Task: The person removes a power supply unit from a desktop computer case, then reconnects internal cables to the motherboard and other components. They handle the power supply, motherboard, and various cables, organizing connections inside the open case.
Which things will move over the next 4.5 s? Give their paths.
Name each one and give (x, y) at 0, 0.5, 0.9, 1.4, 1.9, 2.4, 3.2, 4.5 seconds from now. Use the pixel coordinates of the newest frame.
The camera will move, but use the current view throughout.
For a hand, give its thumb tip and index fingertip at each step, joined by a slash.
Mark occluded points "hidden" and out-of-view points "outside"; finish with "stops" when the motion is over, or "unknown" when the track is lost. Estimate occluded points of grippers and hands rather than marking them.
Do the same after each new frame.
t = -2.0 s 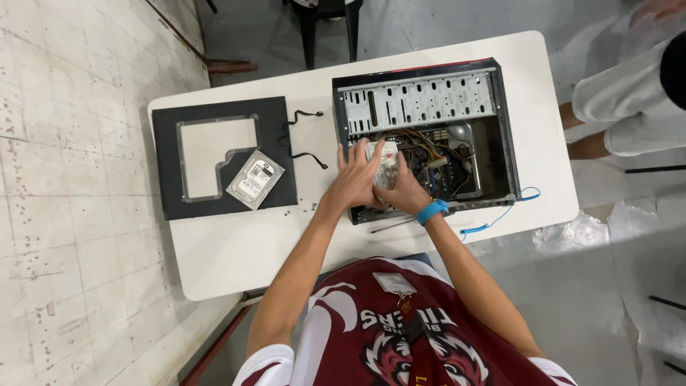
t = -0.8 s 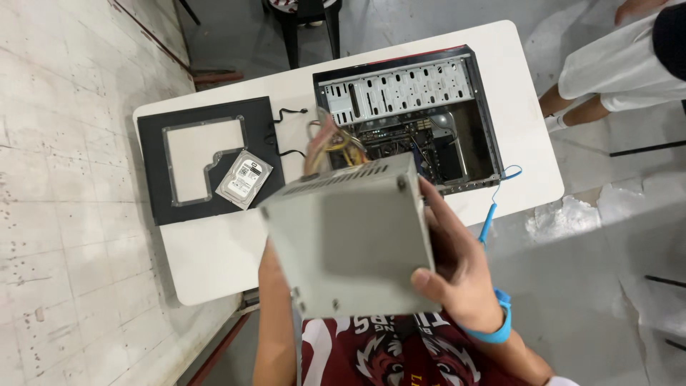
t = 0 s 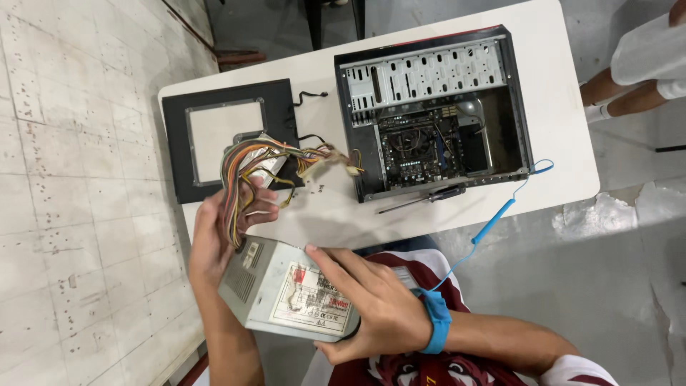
grey power supply unit with cables: (292, 292) (303, 278) (328, 254) (289, 248) (283, 228) (269, 222) (271, 228) (272, 228)
left hand: (228, 194)/(263, 194) (275, 186)/(279, 176) (326, 192)/(331, 183) (243, 170)/(240, 167) (218, 142)/(221, 147) (231, 147)/(234, 151) (261, 207)/(249, 224) (398, 143)/(405, 131)
right hand: (323, 348)/(312, 253) (341, 331)/(336, 246) (345, 302)/(363, 224) (311, 285)/(299, 220) (296, 263)/(277, 214) (269, 252)/(253, 204) (277, 253)/(262, 203) (467, 179)/(472, 172)

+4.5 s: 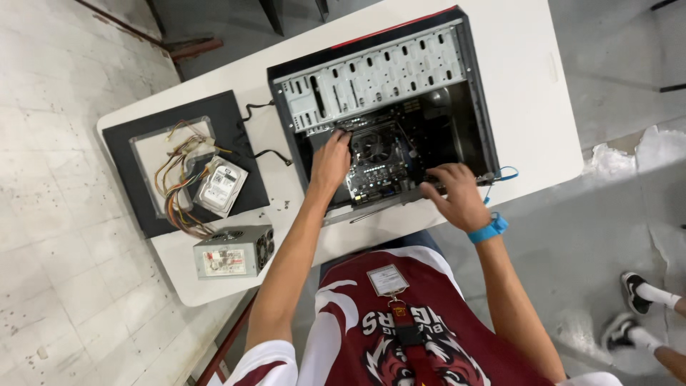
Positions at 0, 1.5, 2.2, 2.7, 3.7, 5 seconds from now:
left hand: (348, 153)/(354, 138) (395, 133)/(388, 124) (339, 136)/(338, 140) (336, 138)/(341, 138) (357, 143)/(360, 135) (228, 201)/(219, 200)
right hand: (422, 189)/(428, 177) (409, 210)/(415, 199) (414, 211)/(417, 201) (414, 212)/(418, 201) (416, 206)/(419, 198) (411, 211)/(414, 195)

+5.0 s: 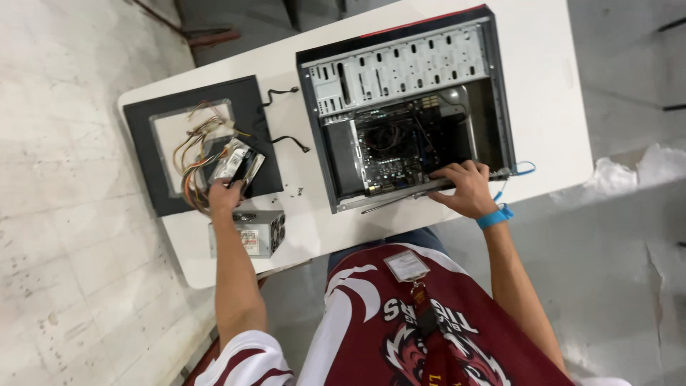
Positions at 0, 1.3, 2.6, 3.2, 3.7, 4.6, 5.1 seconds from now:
left hand: (243, 179)/(234, 178) (321, 127)/(294, 102) (317, 133)/(296, 105) (322, 134)/(298, 104) (326, 135)/(298, 104) (342, 129)/(352, 123) (345, 133)/(345, 122)
right hand: (427, 196)/(431, 180) (381, 157)/(385, 154) (359, 135)/(362, 135) (358, 135)/(363, 131) (358, 138)/(362, 130) (355, 145)/(363, 134) (358, 145)/(364, 134)

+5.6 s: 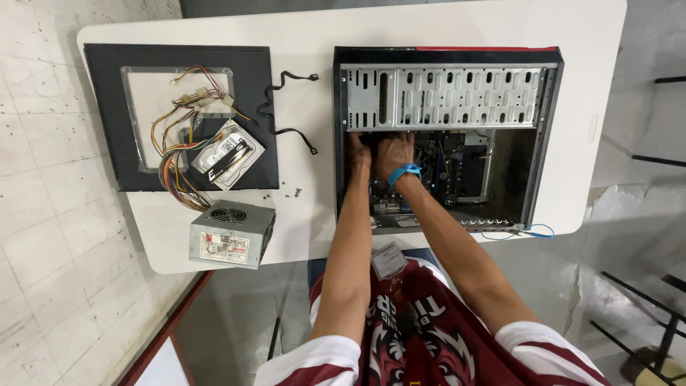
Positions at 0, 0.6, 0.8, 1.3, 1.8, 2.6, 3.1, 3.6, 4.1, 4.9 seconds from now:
left hand: (359, 137)/(364, 122) (359, 139)/(364, 122) (360, 138)/(364, 122) (365, 133)/(364, 118) (377, 196)/(375, 197) (390, 149)/(386, 159) (387, 154)/(376, 158) (389, 149)/(384, 154) (385, 134)/(380, 135) (366, 133)/(371, 124)
right hand: (380, 156)/(383, 146) (378, 153)/(384, 137) (374, 153)/(383, 140) (375, 153)/(382, 145) (495, 225)/(482, 225) (497, 201)/(523, 178) (494, 204)/(518, 180) (491, 205)/(517, 180) (391, 154)/(405, 155) (380, 155)/(389, 142)

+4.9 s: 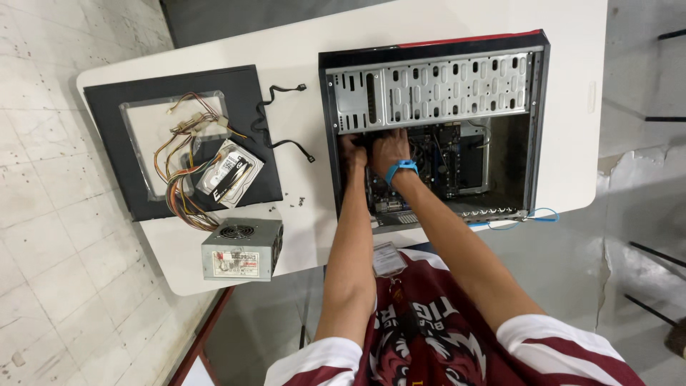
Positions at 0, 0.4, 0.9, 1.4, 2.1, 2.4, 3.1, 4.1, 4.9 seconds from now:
left hand: (355, 136)/(358, 127) (356, 136)/(360, 126) (352, 135)/(359, 123) (371, 138)/(367, 142) (372, 151)/(366, 154) (378, 155)/(376, 157) stops
right hand: (371, 156)/(377, 142) (368, 154)/(373, 134) (372, 153)/(376, 143) (376, 178)/(386, 130) (382, 181)/(387, 128) (382, 178)/(389, 128) (381, 178)/(387, 127) (386, 169)/(390, 141) (388, 171)/(391, 146)

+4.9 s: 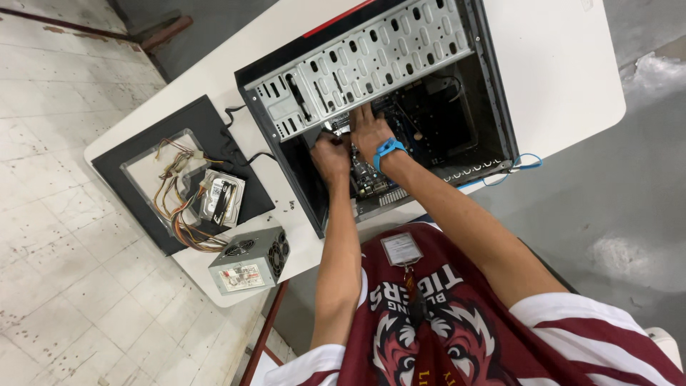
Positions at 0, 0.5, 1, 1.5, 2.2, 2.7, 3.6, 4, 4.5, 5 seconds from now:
black internal case cable bundle: hidden hidden hidden hidden (441, 98) (447, 94) (430, 117) (408, 127) (413, 125) (441, 109)
left hand: (342, 140)/(340, 142) (340, 135)/(338, 137) (339, 136)/(337, 138) (345, 141)/(341, 145) (339, 140)/(344, 147) (353, 198)/(348, 192) (350, 207)/(352, 216) (404, 159)/(404, 145) (425, 162)/(421, 149) (449, 133)/(444, 128)
right hand: (362, 154)/(359, 127) (361, 150)/(357, 125) (361, 152)/(356, 128) (420, 121)/(436, 121) (427, 119)/(443, 107) (424, 113)/(455, 97) (422, 120)/(425, 116) (418, 136)/(415, 143) (523, 145)/(512, 145) (510, 156)/(517, 130)

